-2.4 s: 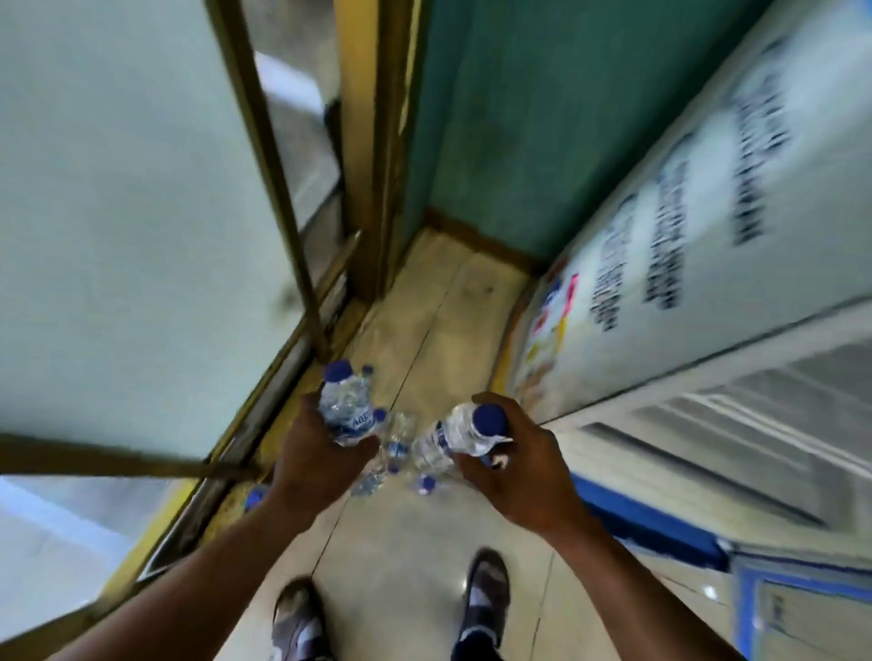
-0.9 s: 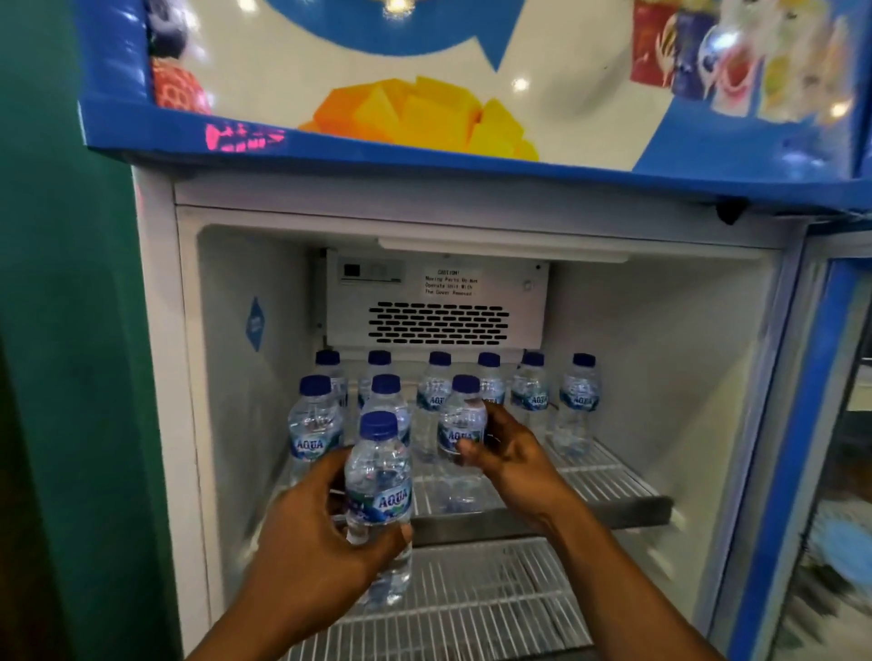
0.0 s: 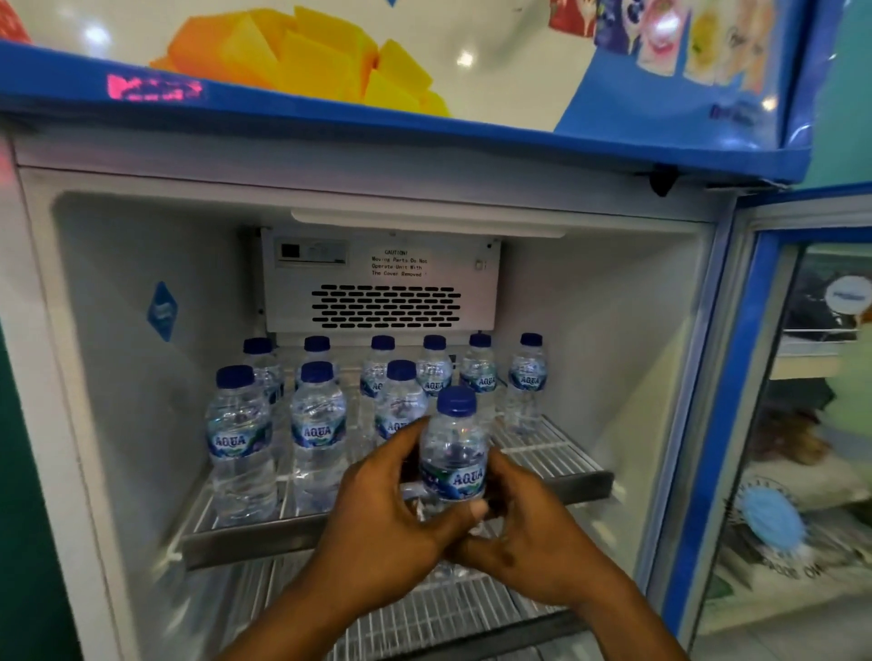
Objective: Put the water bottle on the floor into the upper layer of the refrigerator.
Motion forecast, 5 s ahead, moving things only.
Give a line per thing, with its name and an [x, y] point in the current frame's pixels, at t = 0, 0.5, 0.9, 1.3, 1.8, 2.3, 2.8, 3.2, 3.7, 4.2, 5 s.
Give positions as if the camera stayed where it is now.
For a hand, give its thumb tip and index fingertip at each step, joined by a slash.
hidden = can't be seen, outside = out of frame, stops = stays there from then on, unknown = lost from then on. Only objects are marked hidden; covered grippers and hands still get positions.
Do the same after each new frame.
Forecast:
small water bottle with blue cap: [454, 470] [470, 418] [453, 422] [453, 418] hidden hidden hidden hidden [455, 410] stops
small water bottle with blue cap: outside outside outside outside outside outside outside outside outside [551, 447] [512, 416]
small water bottle with blue cap: hidden hidden hidden hidden outside outside outside outside outside [399, 513] [433, 503]
left hand: [485, 507]/[459, 420] [409, 510]/[402, 467] [376, 533]/[371, 486] [298, 644]/[299, 582] outside outside outside outside outside [397, 525]/[386, 441] [472, 479]/[453, 418]
right hand: [435, 549]/[436, 454] [441, 459]/[467, 408] [430, 467]/[456, 414] [429, 472]/[472, 405] outside outside outside outside outside/[267, 656] [533, 417]/[554, 382] [493, 432]/[507, 398]

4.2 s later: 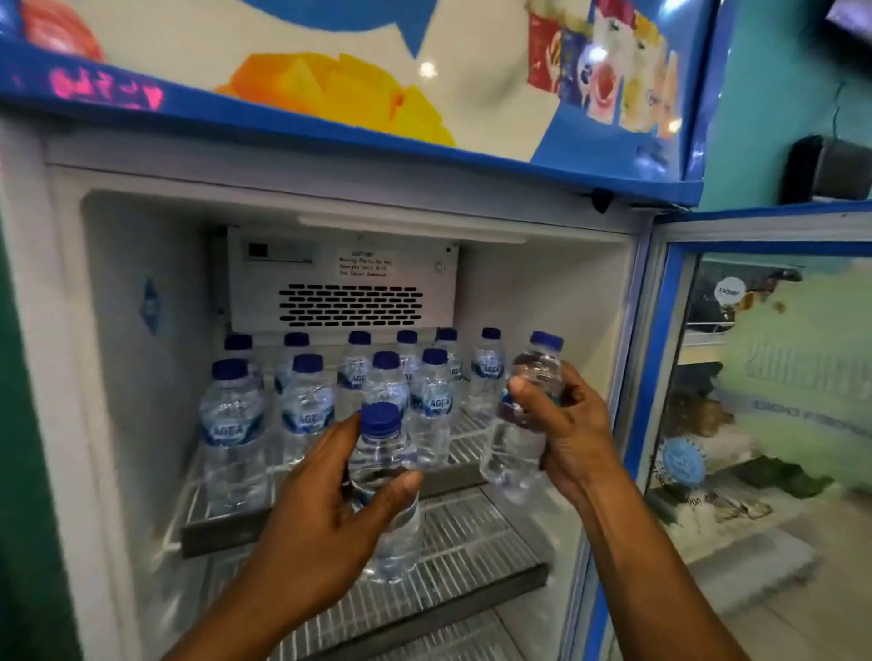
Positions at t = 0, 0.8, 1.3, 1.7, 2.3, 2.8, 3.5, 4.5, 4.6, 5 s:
small water bottle with blue cap: [523, 416] [480, 400] stops
small water bottle with blue cap: [384, 491] [434, 465] [452, 456] [490, 438] [551, 387] [529, 393] hidden hidden hidden hidden
left hand: [412, 479]/[398, 411] [459, 447]/[438, 398] [474, 442]/[455, 396] [506, 411]/[484, 383] [491, 463]/[487, 421] [407, 538]/[432, 498] outside outside outside outside
right hand: [509, 392]/[522, 363] [465, 413]/[475, 384] [471, 436]/[486, 396] [497, 473]/[504, 412] [522, 407]/[548, 375] [506, 414]/[530, 390] outside outside outside outside

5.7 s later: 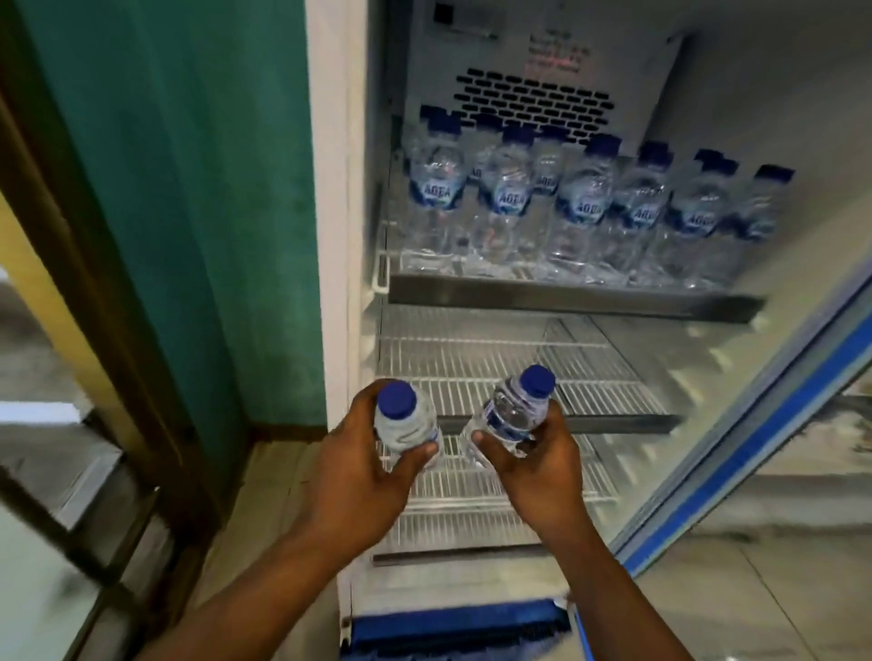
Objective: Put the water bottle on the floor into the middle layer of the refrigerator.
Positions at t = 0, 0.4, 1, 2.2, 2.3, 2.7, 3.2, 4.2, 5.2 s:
small water bottle with blue cap: [406, 425] [436, 352] [435, 353] [420, 359] stops
small water bottle with blue cap: [510, 414] [504, 361] [481, 362] [478, 365] [477, 365] [474, 366] [471, 358] stops
small water bottle with blue cap: outside outside outside outside outside outside outside outside [249, 601]
small water bottle with blue cap: outside outside outside outside outside outside outside outside [175, 603]
left hand: [437, 445]/[407, 386] [448, 376]/[426, 332] [452, 391]/[419, 351] [433, 401]/[417, 364] [433, 399]/[416, 364] [435, 401]/[416, 369] [406, 453]/[393, 413] outside/[191, 660] [194, 616]/[188, 574]
right hand: [477, 442]/[507, 394] [470, 385]/[497, 350] [462, 400]/[477, 357] [461, 405]/[477, 367] [461, 406]/[475, 368] [458, 404]/[473, 371] [463, 407]/[492, 377] outside [262, 618]/[269, 576]

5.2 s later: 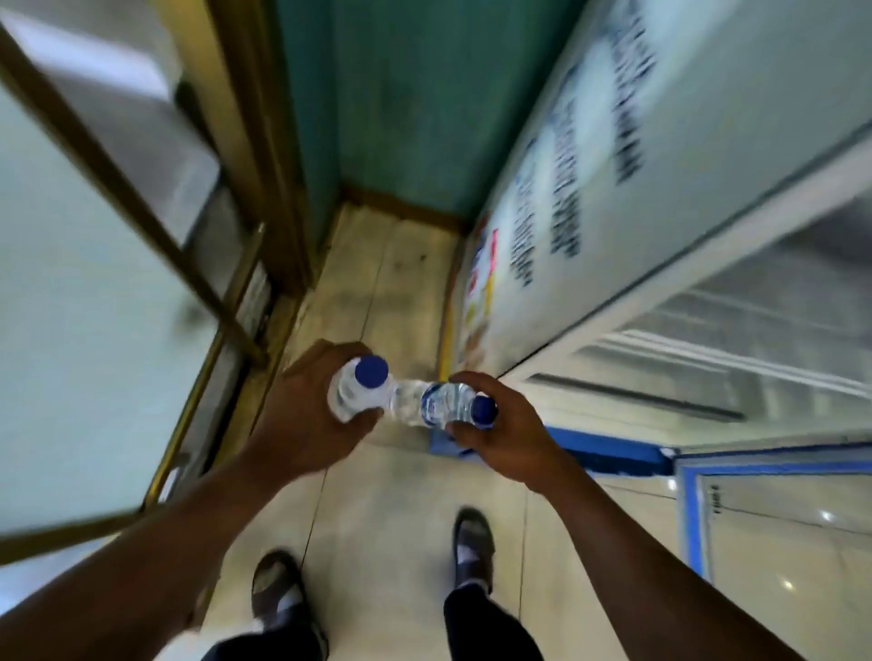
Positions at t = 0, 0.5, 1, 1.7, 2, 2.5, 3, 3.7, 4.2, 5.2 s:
small water bottle with blue cap: [443, 405] outside outside outside outside outside stops
small water bottle with blue cap: [360, 387] outside outside outside outside outside outside outside stops
left hand: [390, 411]/[382, 360] outside outside outside outside outside outside outside [613, 426]/[583, 382] [283, 436]/[265, 408]
right hand: [461, 429]/[465, 382] outside outside outside outside outside outside outside [658, 457]/[622, 412] [289, 396]/[315, 392]

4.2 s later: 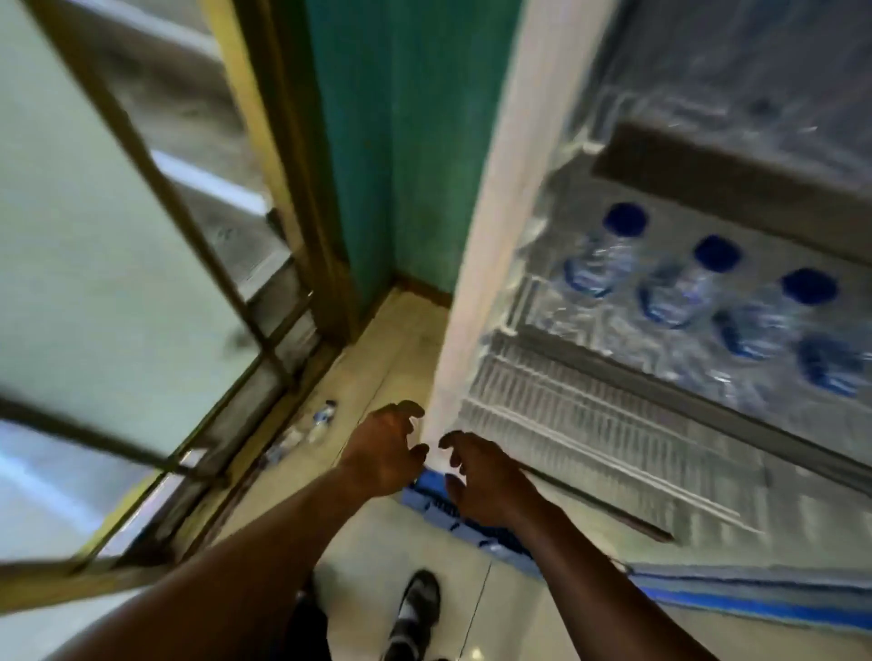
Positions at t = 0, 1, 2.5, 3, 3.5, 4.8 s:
small water bottle with blue cap: [322, 420] [316, 421] outside outside outside outside
small water bottle with blue cap: [283, 444] [288, 437] hidden [846, 485] outside outside
left hand: [415, 451]/[412, 420] [288, 454]/[282, 428] unknown
right hand: [438, 480]/[432, 447] [303, 424]/[325, 427] [855, 517]/outside [862, 424]/outside [855, 419]/outside outside

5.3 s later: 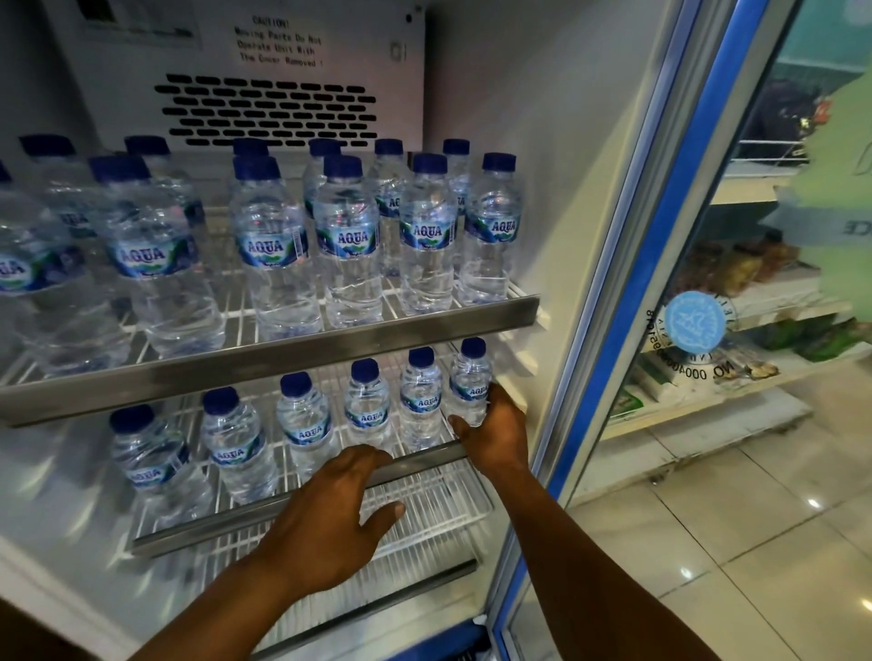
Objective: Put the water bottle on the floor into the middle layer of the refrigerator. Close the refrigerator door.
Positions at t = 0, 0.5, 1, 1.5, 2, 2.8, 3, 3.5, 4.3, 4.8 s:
blue-framed glass refrigerator door: [722, 382] [722, 382] [722, 382] [722, 382] [722, 382] [713, 423] [537, 390] [438, 333] [457, 346] [462, 343]
left hand: [407, 502]/[402, 453] [397, 513]/[391, 454] [400, 578]/[398, 501] outside unknown
right hand: [446, 417]/[470, 385] [447, 427]/[478, 381] [464, 500]/[485, 457] outside unknown

